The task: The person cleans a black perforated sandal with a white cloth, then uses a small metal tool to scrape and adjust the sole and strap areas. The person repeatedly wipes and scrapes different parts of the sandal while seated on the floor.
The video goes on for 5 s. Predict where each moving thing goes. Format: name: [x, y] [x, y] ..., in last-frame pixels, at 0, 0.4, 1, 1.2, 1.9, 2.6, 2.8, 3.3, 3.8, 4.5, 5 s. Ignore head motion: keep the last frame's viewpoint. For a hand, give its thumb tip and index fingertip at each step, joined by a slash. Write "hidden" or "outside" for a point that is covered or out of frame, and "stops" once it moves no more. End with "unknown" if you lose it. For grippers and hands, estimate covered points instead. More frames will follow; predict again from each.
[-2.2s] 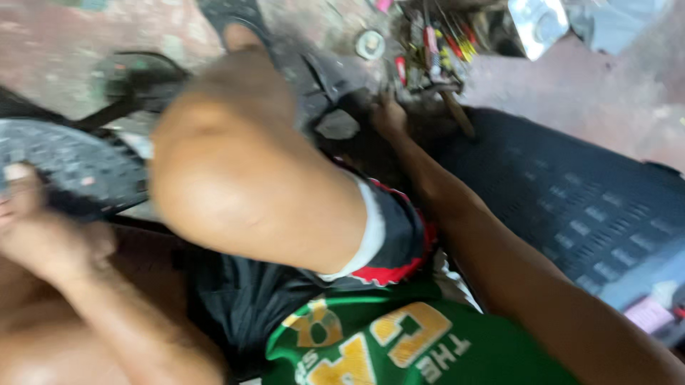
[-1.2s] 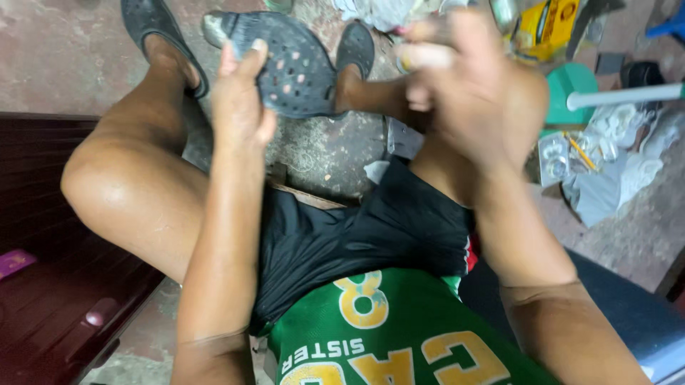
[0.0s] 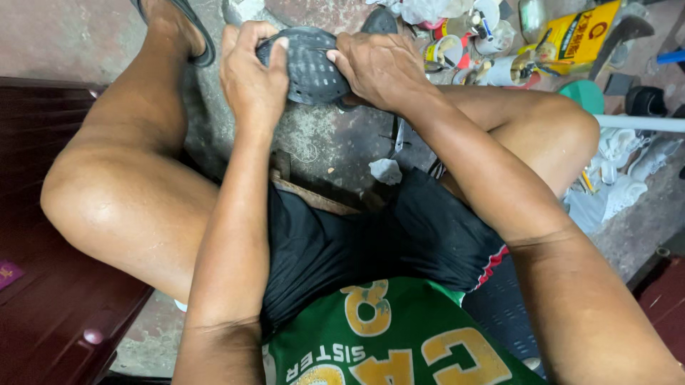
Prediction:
black perforated sandal: [310, 66] [314, 69] [312, 72] [310, 76] [310, 83] [314, 81] [315, 77] [313, 79] [314, 72] [313, 76] [317, 79]
small metal scraping tool: hidden hidden [428, 61] [425, 65] [421, 80] [424, 74] [427, 68] [425, 81] [426, 75] [427, 72] [426, 82]
left hand: [282, 46]/[272, 39] [289, 43]/[278, 48] [290, 42]/[278, 45] [289, 42]/[279, 45] [289, 45]/[277, 49] [298, 44]/[287, 44] [298, 42]/[287, 43] [295, 43]/[284, 44] [297, 38]/[287, 40] [302, 39]/[293, 38] [304, 33]/[293, 37]
right hand: [333, 58]/[350, 57] [331, 65]/[349, 59] [330, 65]/[342, 51] [326, 67]/[340, 57] [330, 72]/[342, 67] [327, 69]/[337, 59] [326, 73]/[338, 64] [332, 74]/[342, 67] [329, 68]/[336, 57] [327, 73]/[339, 67] [328, 79]/[340, 72]

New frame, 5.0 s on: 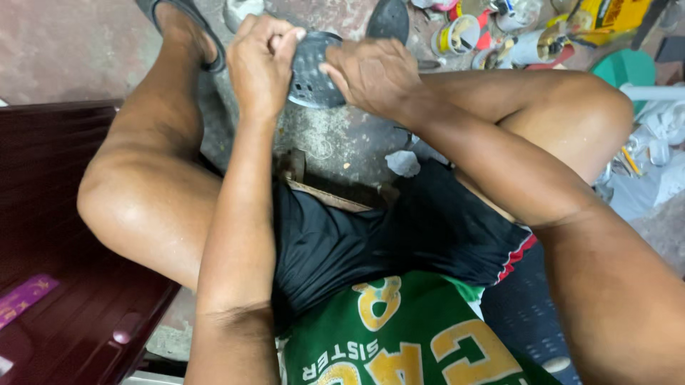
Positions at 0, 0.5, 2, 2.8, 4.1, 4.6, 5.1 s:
black perforated sandal: [314, 71] [315, 58] [313, 69] [308, 58] stops
small metal scraping tool: [426, 64] [424, 71] [425, 51] [431, 55] [413, 95] [416, 83] [427, 75]
left hand: [297, 25]/[285, 29] [293, 24]/[282, 27] [301, 25]/[292, 25] [280, 35]/[274, 27] [277, 31]/[254, 40] [278, 32]/[257, 46] [274, 25]/[256, 37]
right hand: [325, 70]/[337, 62] [328, 84]/[341, 74] [323, 63]/[338, 56] [331, 55]/[342, 47] [319, 65]/[334, 62] [320, 66]/[332, 60] [326, 46]/[335, 42]

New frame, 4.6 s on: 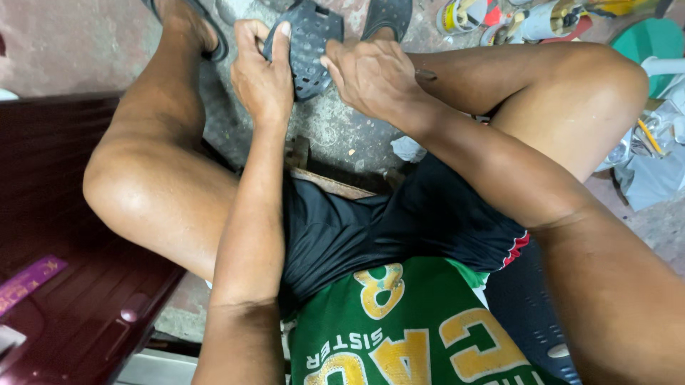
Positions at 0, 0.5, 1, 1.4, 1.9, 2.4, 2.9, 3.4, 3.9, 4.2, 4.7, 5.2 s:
small metal scraping tool: [423, 75] [433, 66] [428, 57] [428, 82] [422, 83] [420, 79] [422, 79] [420, 85] [420, 78] [419, 73] [418, 74] [435, 52]
left hand: [284, 27]/[264, 41] [280, 20]/[263, 32] [279, 8]/[263, 21] [285, 19]/[261, 25] [277, 16]/[260, 26] [275, 17]/[259, 27] [275, 18]/[260, 27] [270, 16]/[258, 28] [271, 14]/[258, 27] [269, 12]/[258, 23] [269, 9]/[258, 23] [283, 21]/[275, 20]
right hand: [325, 60]/[338, 54] [331, 40]/[341, 35] [325, 55]/[339, 50] [336, 64]/[348, 60] [328, 63]/[336, 50] [323, 67]/[334, 59] [326, 67]/[340, 62] [330, 67]/[339, 62] [325, 61]/[337, 57] [323, 61]/[335, 54] [325, 59]/[336, 55] [338, 45]/[345, 41]

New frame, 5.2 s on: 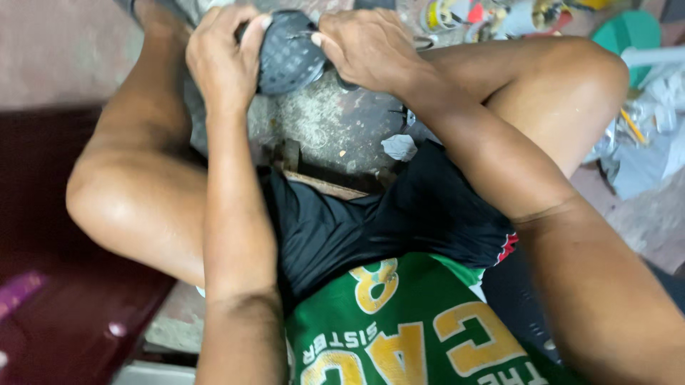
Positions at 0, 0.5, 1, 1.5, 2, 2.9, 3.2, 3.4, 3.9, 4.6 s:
black perforated sandal: [289, 51] [288, 37] [293, 49] [292, 49] [293, 54] [291, 49] [295, 55] [292, 52] [290, 53] [279, 51]
small metal scraping tool: [422, 43] [416, 57] [420, 66] [414, 70] [413, 60] [407, 58] [410, 52] [409, 53] [406, 55] [420, 62]
left hand: [265, 17]/[256, 17] [254, 6]/[244, 14] [269, 13]/[240, 23] [265, 20]/[245, 36] [260, 21]/[250, 36] [258, 15]/[247, 29] [261, 18]/[252, 32] [257, 15]/[251, 28] [253, 35]/[251, 33] [255, 22]/[236, 17]
right hand: [323, 39]/[331, 35] [316, 55]/[331, 52] [320, 41]/[331, 40] [318, 55]/[324, 51] [311, 46]/[325, 42] [305, 54]/[317, 46] [306, 54]/[315, 46] [307, 55]/[314, 47] [300, 37]/[309, 25] [323, 38]/[328, 31]

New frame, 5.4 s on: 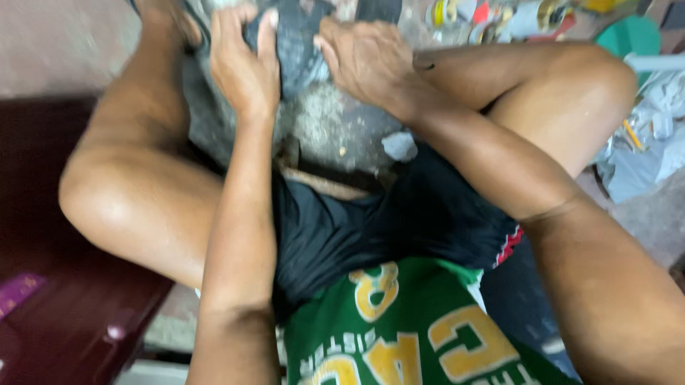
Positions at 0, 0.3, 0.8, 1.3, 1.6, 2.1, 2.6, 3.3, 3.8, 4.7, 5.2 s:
small metal scraping tool: [422, 63] [422, 72] [419, 70] [421, 58] [419, 69] [418, 76] [416, 81] [410, 61] [419, 51] [412, 43] [411, 40]
left hand: [271, 17]/[251, 19] [271, 21]/[252, 22] [271, 18]/[252, 21] [272, 20]/[256, 25] [271, 20]/[255, 26] [271, 22]/[254, 27] [269, 20]/[254, 25] [260, 23]/[255, 28] [250, 22]/[254, 16] [261, 25]/[260, 17] [260, 21]/[258, 15]
right hand: [319, 43]/[331, 42] [323, 48]/[334, 47] [320, 53]/[328, 43] [318, 49]/[327, 41] [322, 46]/[332, 44] [328, 54]/[334, 44] [322, 53]/[330, 50] [312, 49]/[321, 42] [317, 47]/[327, 45] [308, 36]/[314, 23] [313, 45]/[319, 34]

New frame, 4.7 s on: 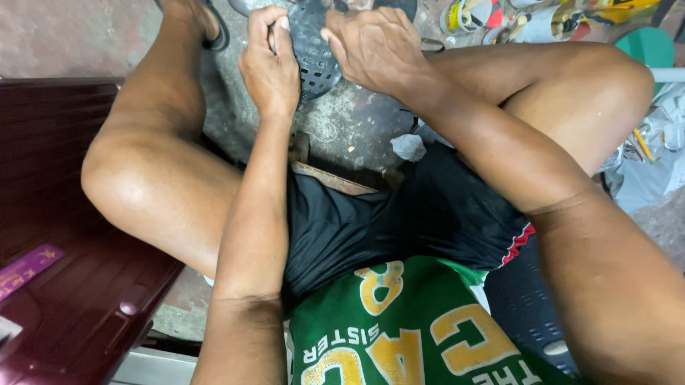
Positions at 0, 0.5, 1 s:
black perforated sandal: [312, 50] [311, 44] [302, 38]
small metal scraping tool: [430, 45] [429, 42] [437, 73]
left hand: [281, 24]/[280, 17] [280, 20]/[279, 14] [269, 6]/outside
right hand: [327, 36]/[333, 24] [331, 45]/[338, 34] [344, 40]/[350, 36]

